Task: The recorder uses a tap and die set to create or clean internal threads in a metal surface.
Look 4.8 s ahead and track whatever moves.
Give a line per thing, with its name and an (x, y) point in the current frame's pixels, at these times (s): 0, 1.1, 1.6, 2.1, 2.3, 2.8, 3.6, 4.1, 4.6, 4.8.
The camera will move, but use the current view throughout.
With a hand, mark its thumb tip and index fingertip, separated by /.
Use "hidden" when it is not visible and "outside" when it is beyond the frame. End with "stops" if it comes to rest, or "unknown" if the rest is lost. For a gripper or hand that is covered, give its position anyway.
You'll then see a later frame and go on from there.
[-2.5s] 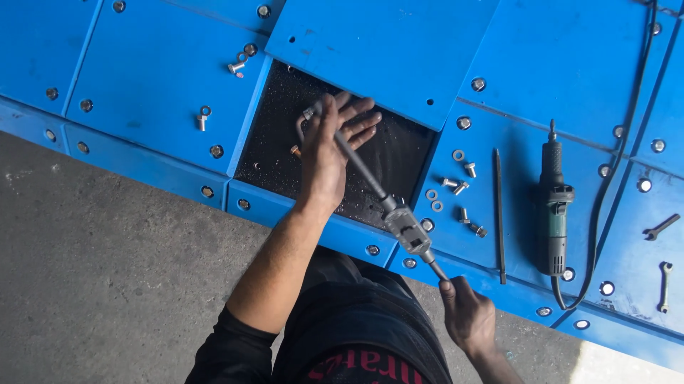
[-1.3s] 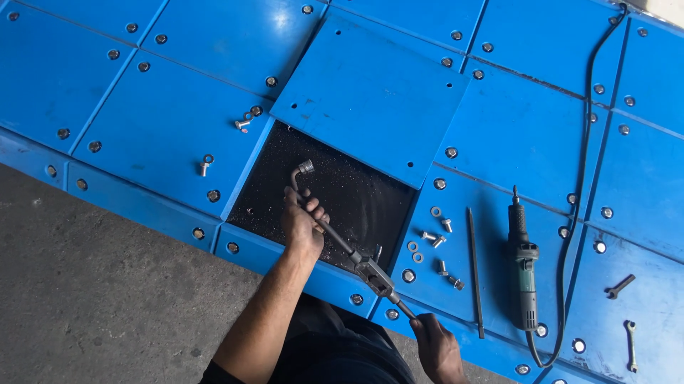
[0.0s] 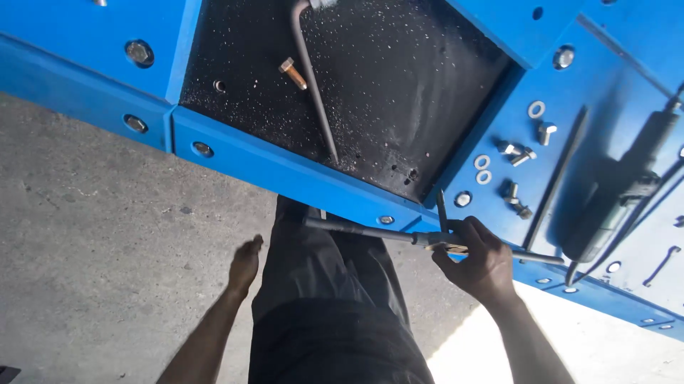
metal tap wrench with tap: (445, 241) (419, 237) (411, 220) (410, 210) (413, 209) (411, 204) (425, 258) (416, 235) (413, 216) (415, 205)
left hand: (265, 234)/(267, 244) (363, 261)/(356, 256) (353, 234)/(358, 215) (354, 208)/(363, 194) (361, 193)/(368, 182) (392, 146)/(372, 147) (401, 309)/(400, 324) (363, 268)/(367, 261) (354, 222)/(344, 207) (357, 192)/(351, 172)
right hand: (441, 244)/(452, 223) (415, 248)/(425, 227) (396, 234)/(407, 215) (396, 232)/(413, 208) (395, 233)/(416, 208) (404, 235)/(431, 232) (425, 234)/(423, 210) (423, 235)/(447, 218) (409, 229)/(437, 225) (407, 223)/(436, 222)

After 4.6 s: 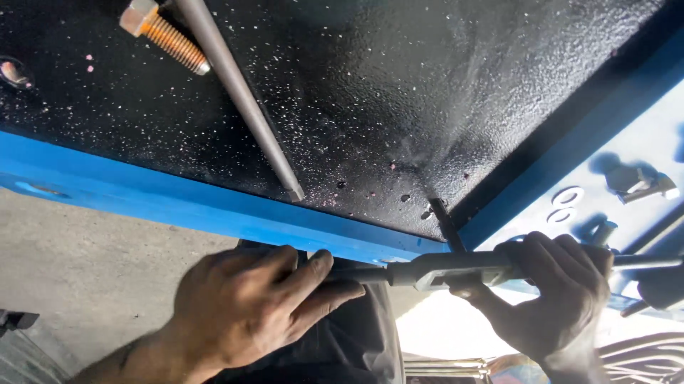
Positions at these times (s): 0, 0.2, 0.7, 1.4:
metal tap wrench with tap: (454, 270) (460, 260) (414, 248) (405, 246)
left hand: (344, 306)/(324, 263) (344, 268)/(326, 211) (315, 254)/(290, 191) (357, 174)/(340, 112)
right hand: (444, 282)/(494, 267) (441, 274)/(493, 260) (505, 256)/(525, 249) (443, 283)/(453, 285)

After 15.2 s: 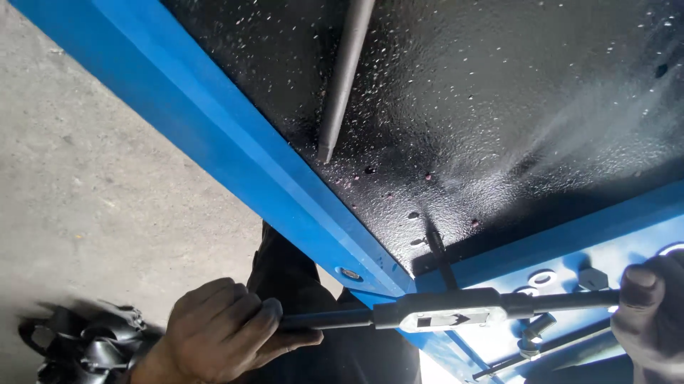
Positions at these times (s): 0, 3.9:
right hand: (626, 261)/(621, 293) (233, 176)/(260, 171)

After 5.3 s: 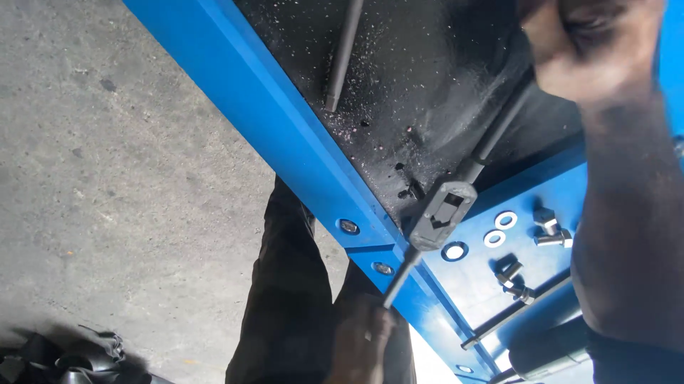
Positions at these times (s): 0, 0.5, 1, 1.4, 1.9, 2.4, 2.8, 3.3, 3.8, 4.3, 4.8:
metal tap wrench with tap: (442, 215) (397, 283) (338, 372) (327, 256) (362, 297) (325, 268) (321, 268) (315, 268) (320, 274) (356, 286) (374, 271)
left hand: (392, 325)/(384, 316) (570, 324)/(578, 321) (410, 293)/(411, 287) (287, 262)/(281, 256) (291, 282)/(276, 256) (263, 255)/(251, 235) (264, 253)/(251, 234) (258, 256)/(247, 233) (247, 268)/(231, 245) (250, 276)/(227, 241) (271, 257)/(245, 224)

